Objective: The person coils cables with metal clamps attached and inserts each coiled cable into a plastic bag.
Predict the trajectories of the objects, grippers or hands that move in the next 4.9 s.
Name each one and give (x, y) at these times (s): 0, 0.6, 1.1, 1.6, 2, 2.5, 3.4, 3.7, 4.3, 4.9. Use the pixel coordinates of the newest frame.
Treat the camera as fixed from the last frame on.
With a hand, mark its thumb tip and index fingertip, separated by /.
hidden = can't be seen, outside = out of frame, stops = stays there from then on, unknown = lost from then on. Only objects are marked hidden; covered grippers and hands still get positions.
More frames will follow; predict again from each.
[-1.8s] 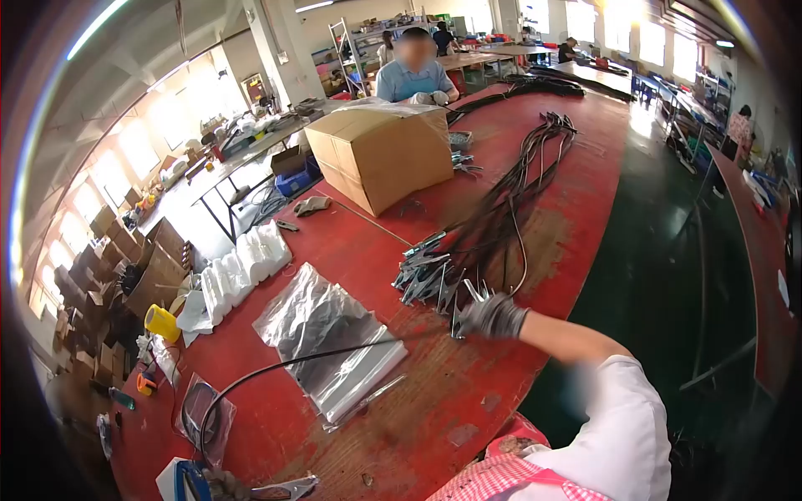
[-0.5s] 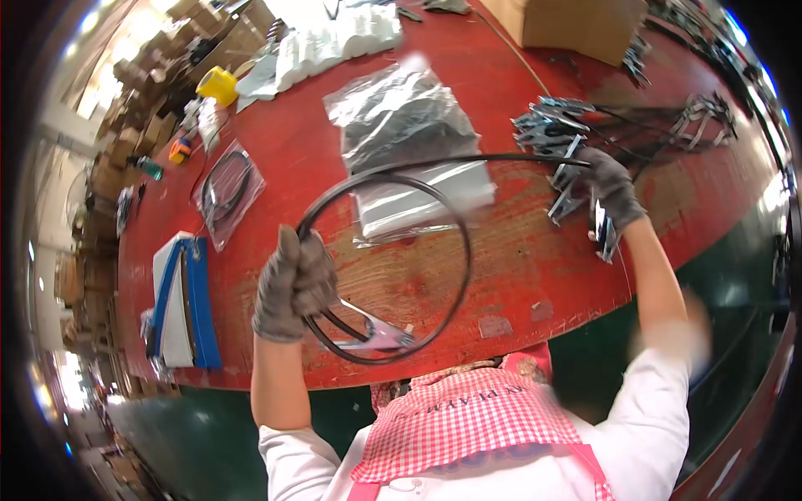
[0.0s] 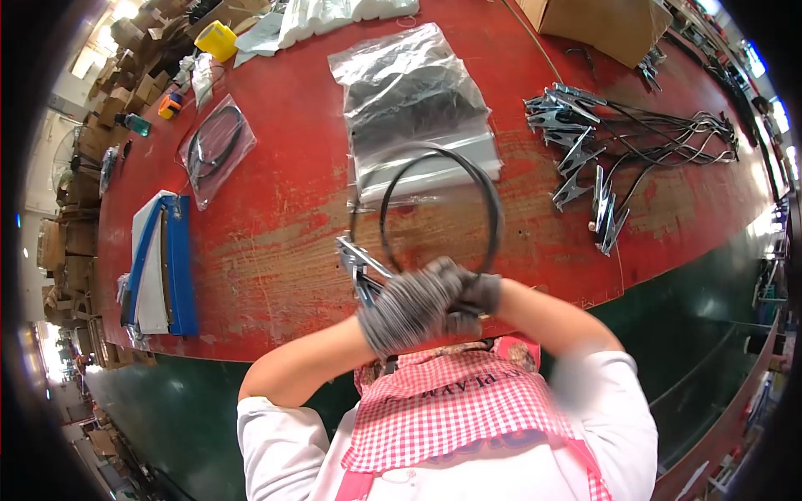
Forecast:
black cable with metal clamp: (424, 228) (431, 282) (418, 282) (429, 285) (418, 276) (409, 277) (418, 286) stops
clear plastic bag: hidden hidden hidden hidden hidden hidden (403, 156) (399, 165) (407, 168) (416, 170)
left hand: (468, 319)/(461, 282) (444, 349)/(446, 339) (399, 320)/(369, 300) (400, 329)/(386, 319) (416, 282)/(402, 251) (436, 270)/(423, 237) (419, 228)/(408, 219) (402, 189)/(408, 197) (386, 197)/(385, 190) (383, 210)/(396, 182)
right hand: (427, 280)/(422, 297) (502, 254)/(510, 235) (466, 244)/(470, 232) unknown

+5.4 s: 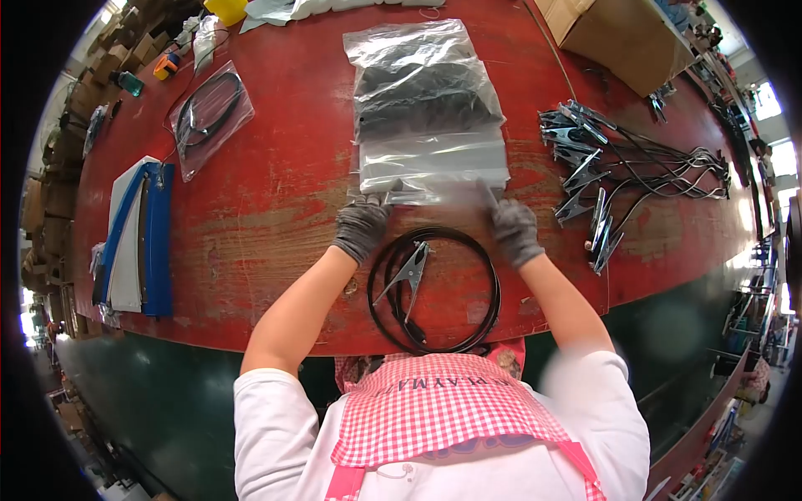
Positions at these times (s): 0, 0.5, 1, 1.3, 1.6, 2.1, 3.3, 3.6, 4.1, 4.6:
black cable with metal clamp: (434, 292) (434, 292) (434, 292) (434, 292) (434, 292) (354, 313) (259, 71) stops
clear plastic bag: (434, 178) (534, 224) (527, 232) (490, 234) (415, 265) (384, 301) (264, 72) stops
black cable with metal clamp: hidden hidden hidden hidden hidden hidden hidden hidden (625, 164) (616, 177)
left hand: (376, 214)/(389, 190) (375, 260)/(378, 238) (451, 232)/(447, 226) (401, 253)/(396, 253) (344, 336)/(341, 335) (241, 395)/(245, 399) (132, 459)/(173, 464) outside (498, 392)/(516, 359) (546, 199)/(557, 162)
right hand: (503, 216)/(487, 186) (521, 316)/(513, 288) (520, 318)/(516, 289) (504, 319)/(489, 294) (468, 342)/(443, 324) (470, 331)/(437, 307) (443, 251)/(437, 243) (543, 278)/(539, 267) (621, 159)/(628, 152) (605, 190)/(606, 179)

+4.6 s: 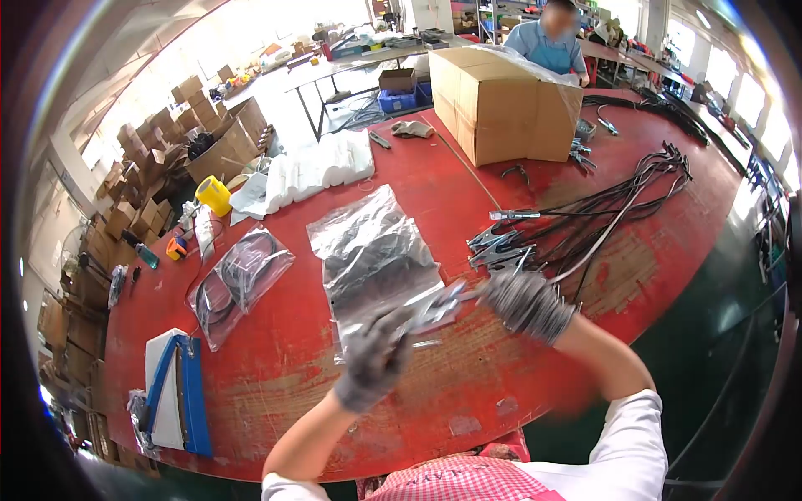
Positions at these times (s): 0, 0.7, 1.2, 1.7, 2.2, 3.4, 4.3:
black cable with metal clamp: (482, 292) (389, 351) (315, 307) (366, 381) (308, 366) (418, 413) (425, 413)
left hand: (410, 340)/(407, 315) (361, 373)/(361, 364) (247, 349)/(256, 368) (335, 360)/(339, 366) (214, 369)/(231, 389) (392, 459)/(390, 447) (411, 411)/(396, 388)
right hand: (494, 299)/(493, 290) (386, 365)/(372, 357) (461, 309)/(456, 303) (335, 403)/(340, 381) (480, 290)/(480, 285) (438, 378)/(430, 361) (440, 379)/(428, 363)

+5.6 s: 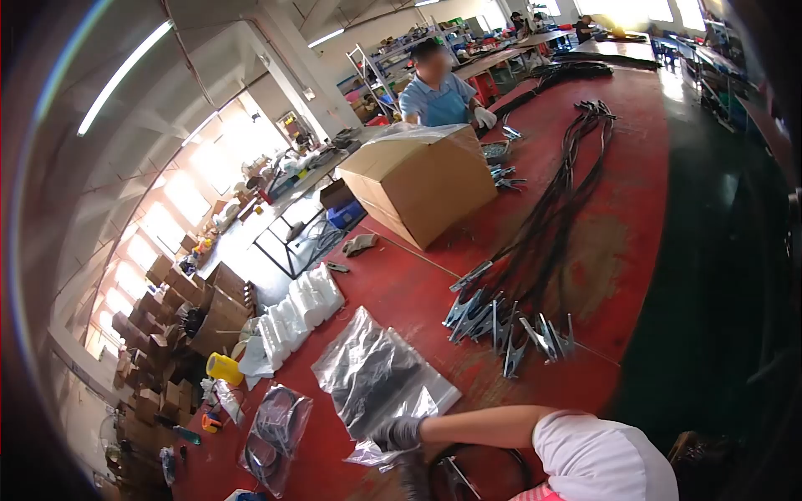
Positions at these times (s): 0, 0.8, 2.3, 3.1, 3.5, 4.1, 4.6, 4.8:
black cable with metal clamp: (479, 473) (479, 473) (469, 474) (263, 445) stops
clear plastic bag: (399, 423) (420, 424) (488, 472) (267, 450) stops
black cable with metal clamp: hidden hidden hidden hidden (527, 343) (555, 332) (472, 421) (432, 459)
left hand: (427, 456)/(420, 450) (387, 458)/(376, 456) outside outside (449, 497)/(449, 492) (441, 470)/(443, 465) (469, 443)/(481, 446) (414, 479)/(429, 484)
right hand: (393, 446)/(388, 442) (389, 448)/(384, 446) (487, 468)/(471, 466) (343, 485)/(336, 484) (508, 387)/(507, 377) (557, 339)/(554, 342) outside/(452, 487) (460, 468)/(444, 453)

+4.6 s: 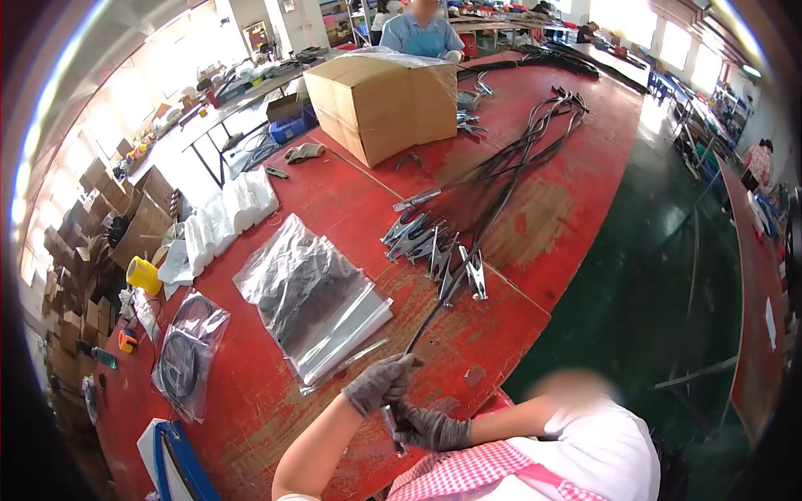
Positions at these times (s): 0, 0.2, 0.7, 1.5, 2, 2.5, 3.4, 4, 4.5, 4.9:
black cable with metal clamp: (417, 336) (382, 370) (317, 400) (283, 384) (390, 402) (392, 407) (395, 414) (414, 410) (407, 412) (407, 412)
clear plastic bag: hidden hidden hidden hidden hidden hidden hidden (338, 335) (333, 335) (341, 352)
left hand: (411, 361)/(421, 368) (354, 397)/(369, 405) (240, 407)/(251, 411) (269, 414)/(277, 420) (409, 447)/(411, 434) (391, 473)/(379, 461) (390, 417)/(372, 412) (387, 395)/(362, 383) (335, 374)/(347, 371) (330, 385)/(328, 387)
right hand: (397, 437)/(388, 414) (406, 387)/(392, 366) (391, 388)/(392, 382) (381, 377)/(388, 377) (432, 412)/(427, 419) (379, 373)/(374, 356) (376, 375)/(379, 370) (352, 335)/(355, 334) (321, 354)/(325, 346) (339, 342)/(342, 337)

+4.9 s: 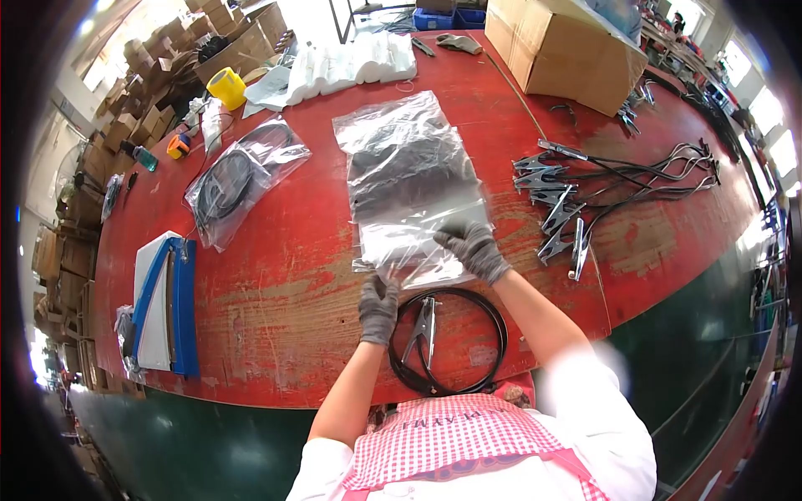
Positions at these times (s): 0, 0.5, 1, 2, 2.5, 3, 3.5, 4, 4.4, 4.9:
black cable with metal clamp: (447, 342) (447, 342) (447, 342) (447, 342) (426, 343) (307, 207) (224, 186) (224, 186) (224, 186) hidden
clear plastic bag: (420, 248) (424, 234) (421, 236) (436, 290) (440, 346) (315, 194) (227, 192) (227, 192) (227, 192) hidden
black cable with metal clamp: hidden hidden hidden (576, 245) (576, 245) (576, 245) (576, 245) (594, 240) (601, 254) (535, 278)
left hand: (393, 276)/(388, 277) (377, 268)/(378, 261) (381, 278)/(386, 263) (382, 357)/(383, 355) (354, 427)/(362, 421) (185, 213)/(189, 207) (317, 269)/(319, 266) (431, 329)/(435, 318) (440, 335)/(446, 326) (531, 292)/(532, 275)
right hand: (435, 238)/(440, 235) (471, 257)/(461, 244) (462, 248)/(466, 238) (489, 341)/(479, 324) (517, 368)/(496, 354) (334, 103)/(322, 108) (429, 271)/(423, 266) (580, 261)/(595, 246) (593, 252)/(589, 252) (485, 329)/(483, 312)

